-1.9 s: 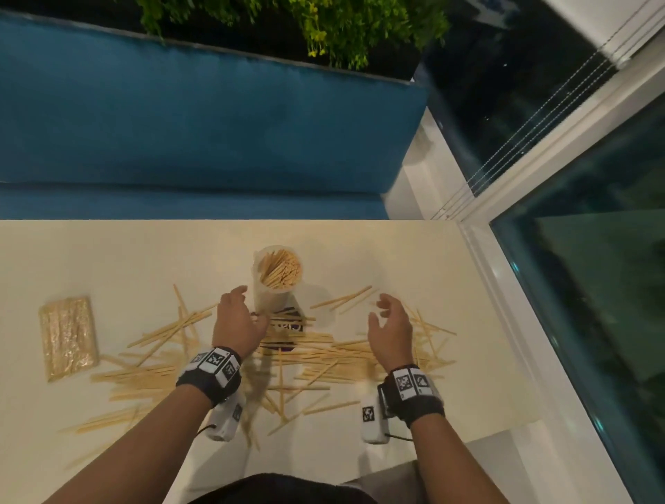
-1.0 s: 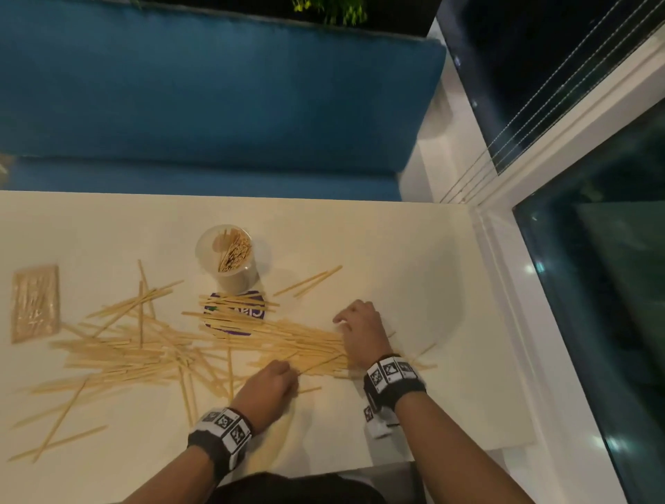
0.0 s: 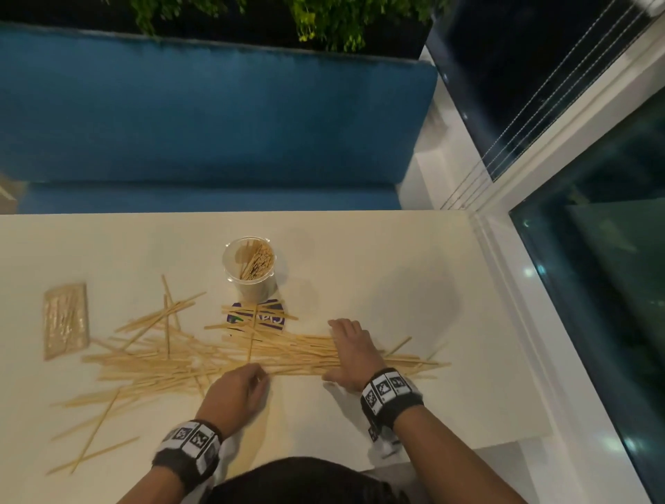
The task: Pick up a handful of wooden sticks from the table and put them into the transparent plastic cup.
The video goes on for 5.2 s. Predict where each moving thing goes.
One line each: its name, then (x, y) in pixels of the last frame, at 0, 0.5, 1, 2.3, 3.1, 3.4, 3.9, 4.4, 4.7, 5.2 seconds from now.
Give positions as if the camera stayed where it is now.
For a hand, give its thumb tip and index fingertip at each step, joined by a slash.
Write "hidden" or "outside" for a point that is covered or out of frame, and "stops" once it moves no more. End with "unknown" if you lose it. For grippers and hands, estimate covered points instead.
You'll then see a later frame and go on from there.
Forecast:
bunch of wooden sticks: (322, 354) (310, 355) (314, 356) (280, 334) (277, 337) (279, 337) (281, 335) (277, 318) (268, 332) (263, 341)
single wooden stick: hidden hidden hidden hidden hidden hidden hidden (285, 246) (264, 211) (264, 211)
left hand: (268, 380)/(265, 386) (193, 395)/(179, 412) (192, 398)/(177, 413) (239, 323)/(250, 337) (245, 342)/(262, 337) (240, 350)/(245, 337) (237, 349)/(245, 340) (227, 338)/(243, 338) (214, 301)/(244, 310) (239, 322)/(256, 324)
right hand: (322, 374)/(329, 323) (322, 357)/(310, 340) (321, 356)/(309, 342) (275, 343)/(289, 335) (290, 338)/(297, 339) (291, 336)/(293, 324) (285, 331)/(295, 330) (270, 322)/(278, 326) (273, 336)/(283, 332) (267, 344)/(269, 340)

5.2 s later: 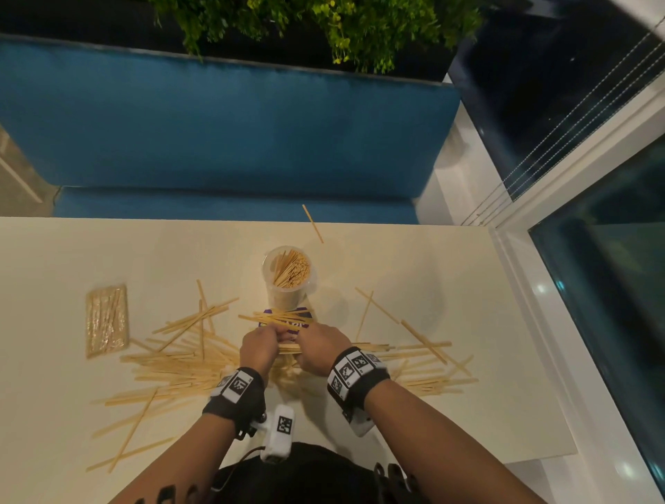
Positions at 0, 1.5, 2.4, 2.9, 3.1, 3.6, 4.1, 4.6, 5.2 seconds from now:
bunch of wooden sticks: (299, 348) (338, 290) (334, 297) (330, 297) (329, 298) (334, 294) (331, 297) (312, 316) (302, 302)
left hand: (275, 329)/(291, 332) (336, 318)/(342, 326) (318, 300)/(335, 305) (318, 289)/(335, 300) (322, 298)/(334, 314) (322, 303)/(334, 302) (313, 299)/(322, 304) (314, 302)/(313, 311) (271, 295)/(286, 308)
right hand: (301, 351)/(303, 348) (319, 262)/(320, 291) (312, 274)/(319, 278) (310, 276)/(307, 311) (306, 283)/(306, 302) (310, 283)/(305, 297) (297, 295)/(318, 279) (314, 301)/(311, 302) (328, 290)/(325, 287)

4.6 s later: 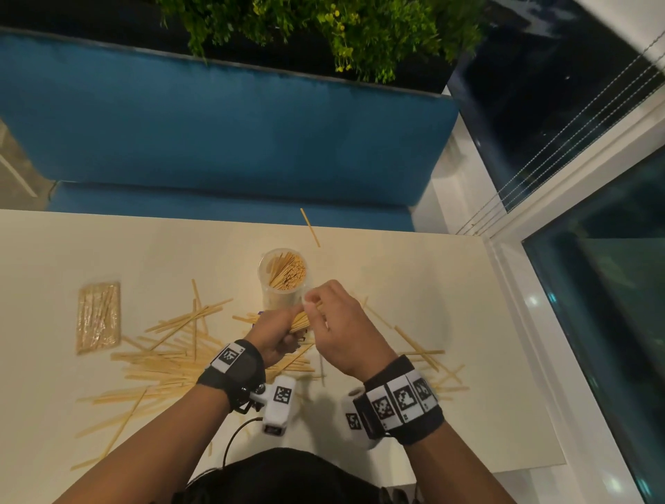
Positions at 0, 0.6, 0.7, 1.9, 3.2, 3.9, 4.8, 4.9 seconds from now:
bunch of wooden sticks: (306, 318) (297, 304) (302, 274) hidden hidden hidden hidden hidden
bunch of wooden sticks: hidden hidden hidden hidden (351, 377) (344, 371) (333, 371) (333, 371)
single wooden stick: (310, 227) (310, 227) (310, 227) (310, 227) (310, 227) (310, 227) (307, 226) (313, 241)
left hand: (309, 304)/(308, 313) (266, 296)/(281, 309) (246, 295)/(259, 302) (276, 288)/(267, 256) (350, 384)/(342, 384) (339, 387)/(332, 378) (309, 381)/(305, 379) (308, 378)/(304, 378)
right hand: (309, 303)/(306, 304) (324, 293)/(321, 289) (331, 267)/(327, 264) (270, 282)/(282, 258) (381, 374)/(377, 373) (368, 320)/(351, 300) (318, 262)/(315, 241) (325, 278)/(321, 257)

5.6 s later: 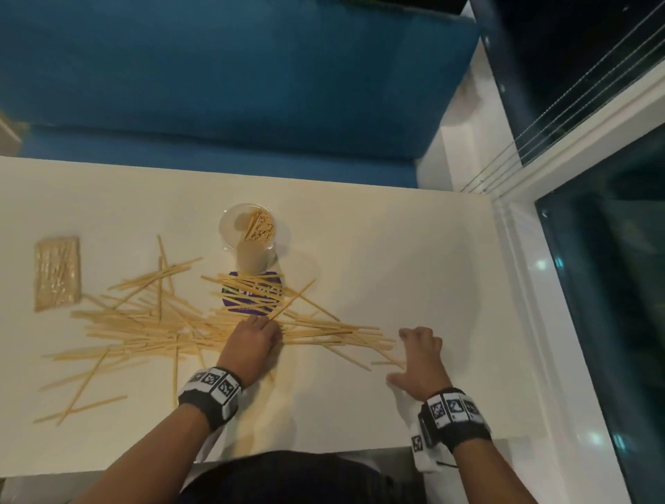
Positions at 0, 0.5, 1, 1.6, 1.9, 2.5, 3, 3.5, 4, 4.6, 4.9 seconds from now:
bunch of wooden sticks: (317, 331) (317, 335) (321, 332) (308, 332) (293, 325) (271, 325) (261, 325) (252, 330) (262, 332) (271, 318) (267, 302)
left hand: (279, 347)/(276, 343) (272, 353)/(272, 349) (295, 376)/(295, 342) (301, 343)/(298, 339) (284, 343)/(278, 332) (250, 360)/(245, 349) (240, 344)/(234, 344) (185, 351)/(172, 362) (179, 354)/(170, 363) (165, 336)/(157, 351) (187, 295)/(191, 281)
right hand: (389, 375)/(400, 335) (341, 353)/(335, 355) (381, 348)/(382, 330) (347, 343)/(342, 326) (360, 347)/(368, 327) (297, 306)/(289, 288) (261, 314)/(259, 312) (247, 357)/(250, 316) (246, 336)/(247, 324) (275, 333)/(270, 323) (263, 314)/(266, 311)

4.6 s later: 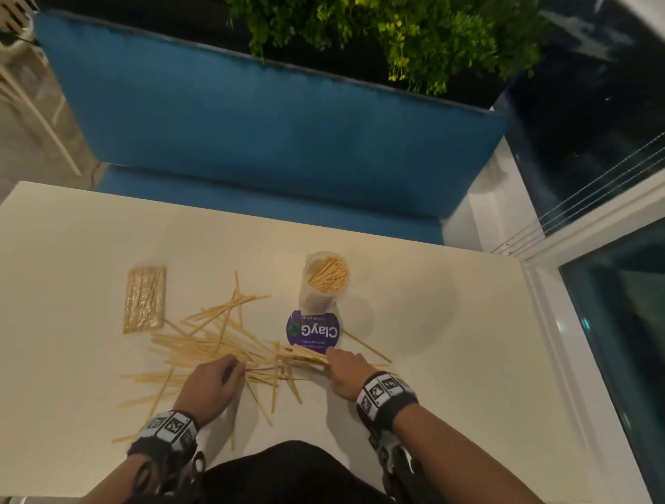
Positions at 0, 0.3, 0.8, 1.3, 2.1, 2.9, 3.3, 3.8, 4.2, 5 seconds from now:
bunch of wooden sticks: (320, 357) (322, 341) (311, 335) (310, 335) (319, 326) (310, 328) (304, 345) (307, 351) (305, 342) (316, 350)
left hand: (242, 366)/(236, 379) (270, 328)/(271, 316) (269, 311)/(289, 318) (289, 334)/(287, 327) (278, 355)/(279, 360) (271, 363)/(270, 364) (283, 355)/(290, 348) (253, 328)/(273, 325) (267, 317)/(285, 326) (275, 313)/(298, 332)
right hand: (336, 372)/(330, 361) (331, 352)/(332, 350) (300, 339)/(314, 338) (313, 337)/(317, 343) (325, 339)/(327, 344) (286, 342)/(310, 345) (294, 348)/(318, 343) (309, 353)/(318, 350) (301, 345)/(305, 330) (301, 343)/(299, 335)

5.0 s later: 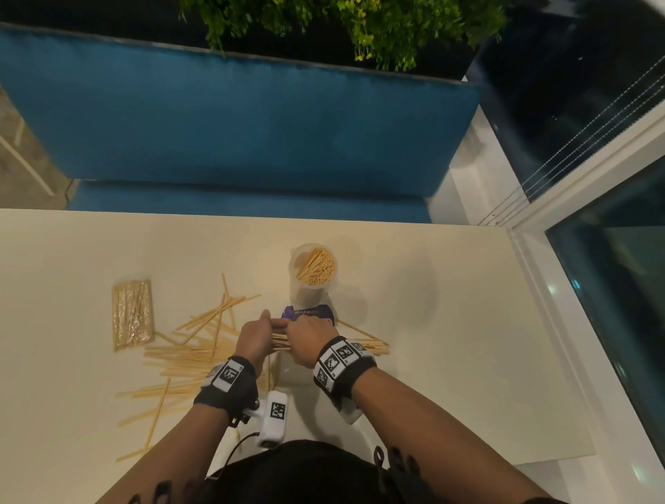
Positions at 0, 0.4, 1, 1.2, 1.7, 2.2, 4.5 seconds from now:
bunch of wooden sticks: (312, 344) (313, 302) (325, 278) (319, 278) (315, 286) (308, 299) hidden
left hand: (266, 312)/(291, 328) (261, 306)/(287, 320) (315, 297)/(336, 296) (314, 297)/(333, 290) (311, 288)/(327, 288) (311, 287)/(327, 311) unknown
right hand: (295, 339)/(293, 331) (284, 292)/(287, 298) (300, 251)/(309, 257) (293, 256)/(307, 264) (291, 262)/(298, 284) (283, 273)/(290, 284) unknown

